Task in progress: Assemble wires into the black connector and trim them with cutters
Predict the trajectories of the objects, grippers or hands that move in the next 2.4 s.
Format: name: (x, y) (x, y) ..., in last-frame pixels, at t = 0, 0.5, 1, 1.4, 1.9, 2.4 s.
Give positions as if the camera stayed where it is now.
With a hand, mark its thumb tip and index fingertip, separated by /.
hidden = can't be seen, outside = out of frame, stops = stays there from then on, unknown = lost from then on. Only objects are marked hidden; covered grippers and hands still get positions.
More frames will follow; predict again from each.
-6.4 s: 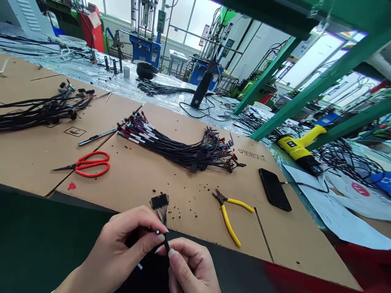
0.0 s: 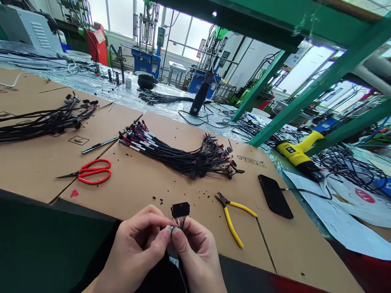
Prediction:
wire harness with black connector: (180, 225) (174, 226) (177, 223) (171, 229) (164, 230) (163, 240)
left hand: (171, 227)/(175, 233) (167, 229)/(166, 233) (166, 225)/(159, 240) (162, 230)/(158, 243) (154, 240)/(145, 249) (148, 245)/(147, 259)
right hand: (171, 227)/(163, 235) (170, 226)/(167, 242) (162, 236)/(166, 240) (160, 238)/(160, 247) (160, 236)/(157, 249) (166, 239)/(165, 259)

